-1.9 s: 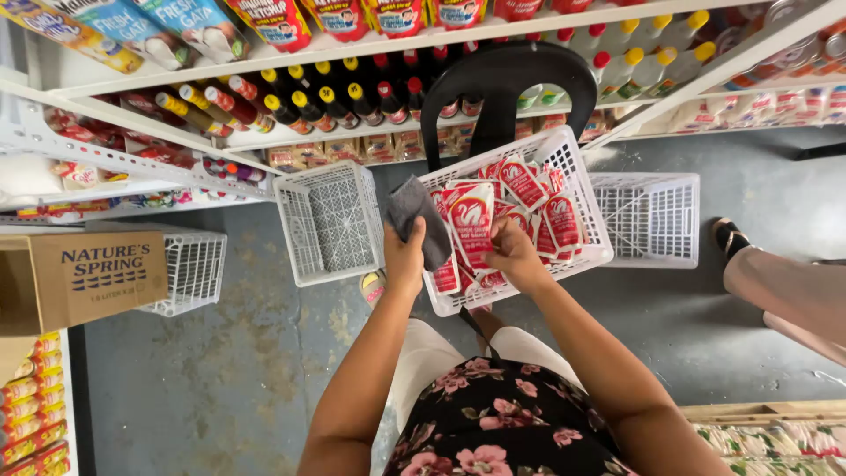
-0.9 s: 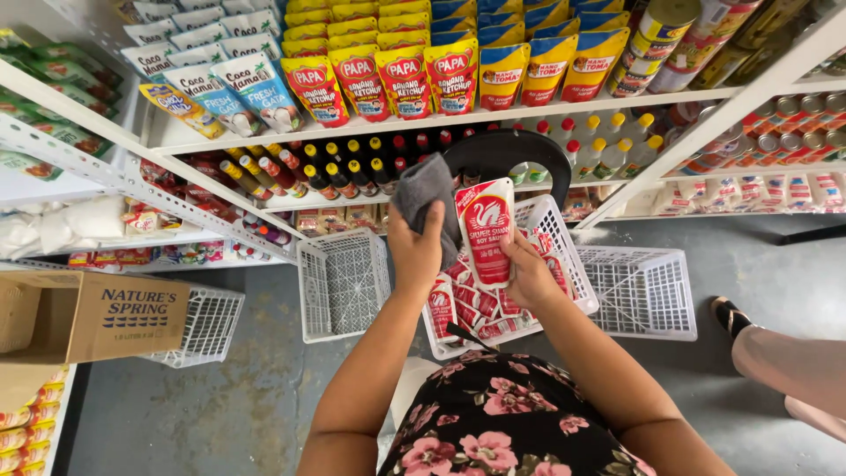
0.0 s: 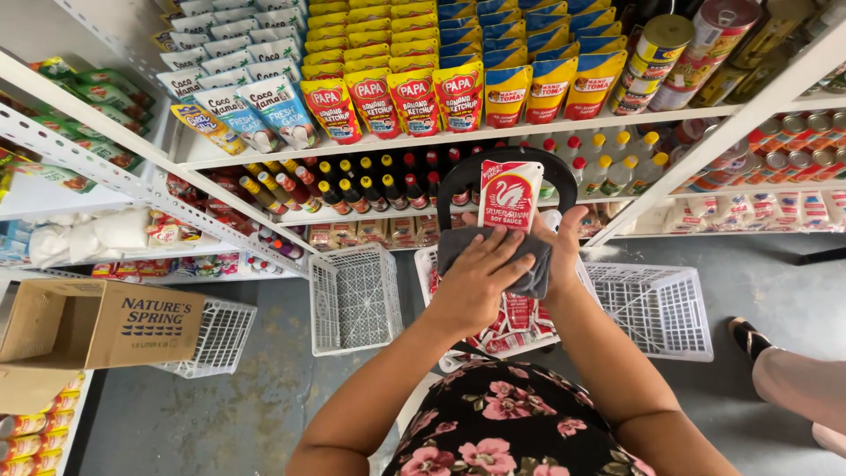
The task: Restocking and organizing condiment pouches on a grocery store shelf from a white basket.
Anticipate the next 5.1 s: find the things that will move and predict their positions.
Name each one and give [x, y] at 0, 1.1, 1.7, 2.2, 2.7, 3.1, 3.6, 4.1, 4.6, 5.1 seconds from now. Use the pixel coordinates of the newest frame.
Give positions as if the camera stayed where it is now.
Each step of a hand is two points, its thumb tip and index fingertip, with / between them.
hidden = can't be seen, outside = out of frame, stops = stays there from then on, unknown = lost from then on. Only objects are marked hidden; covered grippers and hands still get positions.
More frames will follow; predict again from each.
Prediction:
gray cleaning cloth: [496, 260] [519, 252] [414, 221] [257, 184] [5, 12] outside outside outside outside outside
red and white soy sauce pouch: [509, 212] [532, 209] [448, 180] [291, 160] outside outside outside outside outside outside
left hand: [501, 283]/[530, 258] [518, 270]/[546, 245] [408, 225]/[414, 198] [243, 171]/[254, 147] [19, 46]/outside outside outside outside outside outside
right hand: [592, 207]/[502, 186] [528, 200]/[494, 171] [467, 160]/[464, 160] [332, 146]/[324, 153] outside outside outside outside outside outside

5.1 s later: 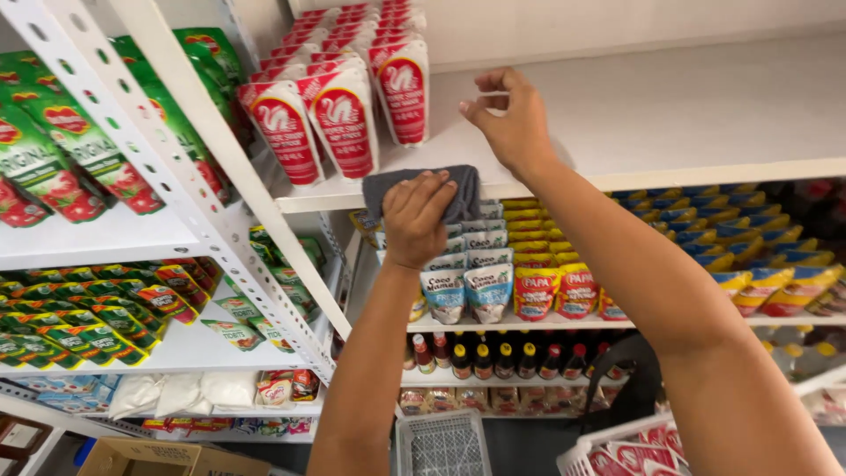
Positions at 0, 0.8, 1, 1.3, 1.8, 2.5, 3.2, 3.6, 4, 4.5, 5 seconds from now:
gray cleaning cloth: [423, 193] [693, 457] [690, 475] outside outside outside [703, 453] [705, 454] outside [767, 413] outside
red and white soy sauce pouch: hidden outside outside outside outside outside [715, 471] [698, 436] [701, 431] [773, 456] [756, 416]
left hand: [437, 205]/[451, 184] [681, 475]/[680, 448] outside/[673, 465] outside/[672, 475] outside outside [691, 468]/[691, 441] outside/[725, 445] outside [748, 429]/[759, 395] outside
right hand: [463, 106]/[480, 85] [755, 438]/[752, 434] outside outside outside outside [746, 456]/[694, 449] [781, 429]/[683, 425] [705, 414]/[689, 399] [722, 410]/[672, 389] [725, 392]/[707, 393]

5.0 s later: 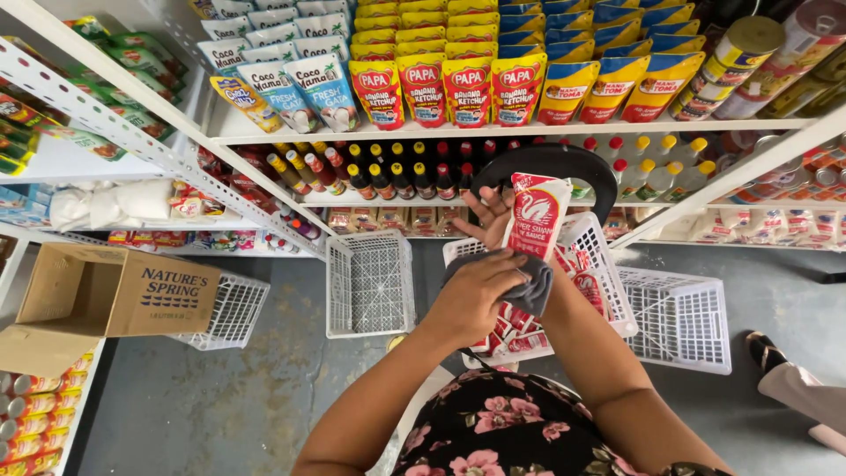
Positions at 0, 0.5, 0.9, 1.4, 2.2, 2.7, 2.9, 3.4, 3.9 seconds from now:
gray cleaning cloth: [516, 280] [381, 211] [287, 194] outside outside outside outside outside [397, 175]
red and white soy sauce pouch: [535, 222] [443, 221] [341, 211] [94, 27] outside outside outside outside hidden
left hand: [501, 297]/[523, 277] [370, 206]/[381, 184] [272, 190]/[287, 175] outside outside outside outside outside [383, 193]/[389, 168]
right hand: [529, 202]/[510, 202] [436, 165]/[408, 192] [349, 145]/[306, 175] [174, 40]/[181, 39] outside outside outside outside [438, 137]/[442, 133]

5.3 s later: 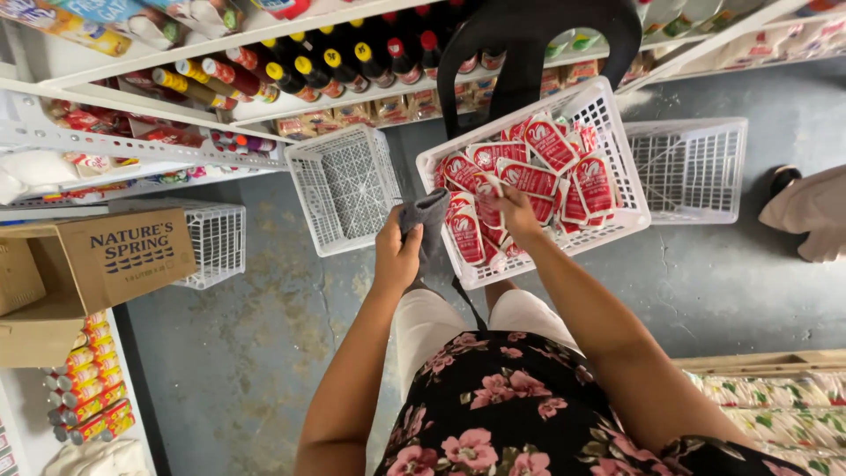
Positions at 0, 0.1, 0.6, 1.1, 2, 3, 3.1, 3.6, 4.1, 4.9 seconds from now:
gray cleaning cloth: [424, 221] [415, 203] [453, 179] [477, 299] [455, 271] outside outside hidden outside outside
red and white soy sauce pouch: [489, 201] [495, 188] [459, 148] [518, 160] [483, 187] outside outside hidden hidden hidden
left hand: [418, 222]/[418, 212] [411, 214]/[407, 197] [461, 205]/[485, 173] [463, 308]/[490, 287] [417, 294]/[448, 269] outside outside unknown
right hand: [492, 201]/[491, 203] [503, 185]/[495, 168] [576, 158]/[462, 134] [551, 130]/[502, 113] [489, 140]/[462, 169] outside outside unknown

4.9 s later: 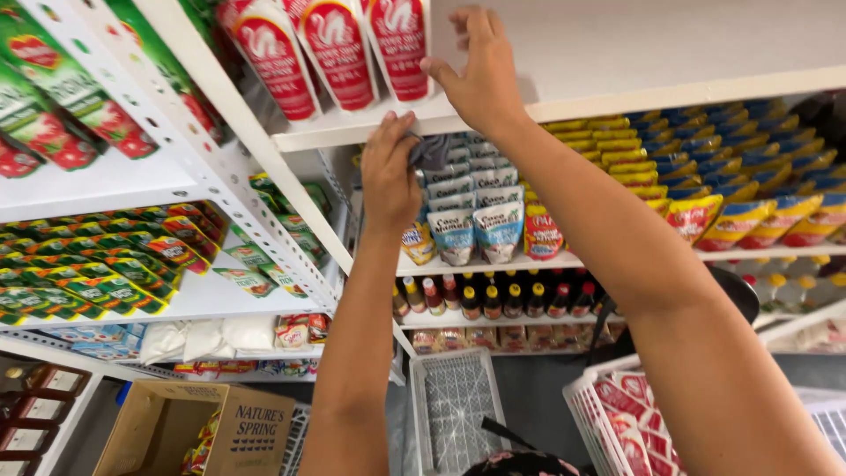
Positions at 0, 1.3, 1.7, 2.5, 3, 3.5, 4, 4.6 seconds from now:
gray cleaning cloth: [428, 152] [694, 409] [696, 419] [744, 325] [760, 377] [761, 303] [665, 189] outside
red and white soy sauce pouch: hidden [716, 377] [714, 373] [735, 376] [774, 327] [824, 321] [747, 160] outside
left hand: [405, 163]/[414, 143] [685, 407]/[677, 393] [689, 415]/[679, 406] [724, 338]/[748, 307] [777, 401]/[801, 379] [747, 316]/[752, 290] [662, 197]/[652, 179] outside
right hand: [424, 61]/[454, 18] [700, 414]/[691, 396] [705, 405]/[699, 403] [772, 346]/[710, 335] [804, 307]/[735, 294] outside/[756, 252] [789, 116]/[745, 117] outside

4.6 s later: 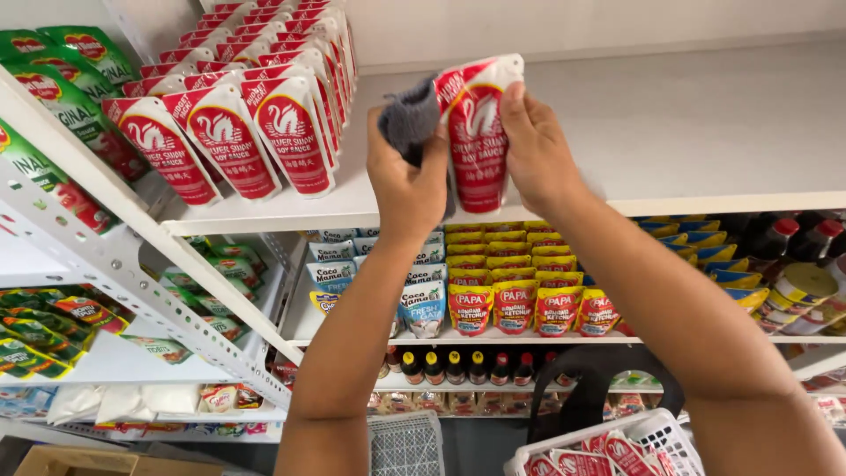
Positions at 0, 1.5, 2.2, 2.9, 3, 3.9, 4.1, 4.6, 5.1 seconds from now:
gray cleaning cloth: [415, 126] [405, 150] [409, 148] [433, 130] [440, 140] outside outside outside outside
red and white soy sauce pouch: [478, 134] [378, 5] [375, 2] [408, 26] [408, 26] hidden hidden hidden hidden
red and white soy sauce pouch: hidden hidden hidden hidden hidden [646, 464] [643, 459] [659, 471] outside
left hand: [443, 126]/[421, 115] [411, 155]/[428, 144] [418, 150]/[432, 137] [417, 147]/[434, 114] [447, 151]/[454, 128] outside outside outside outside
right hand: [515, 85]/[475, 101] [386, 46]/[394, 31] [388, 40]/[397, 31] [513, 136]/[514, 127] [564, 219]/[563, 207] outside/[659, 472] outside/[654, 466] outside/[650, 467] outside/[665, 458]

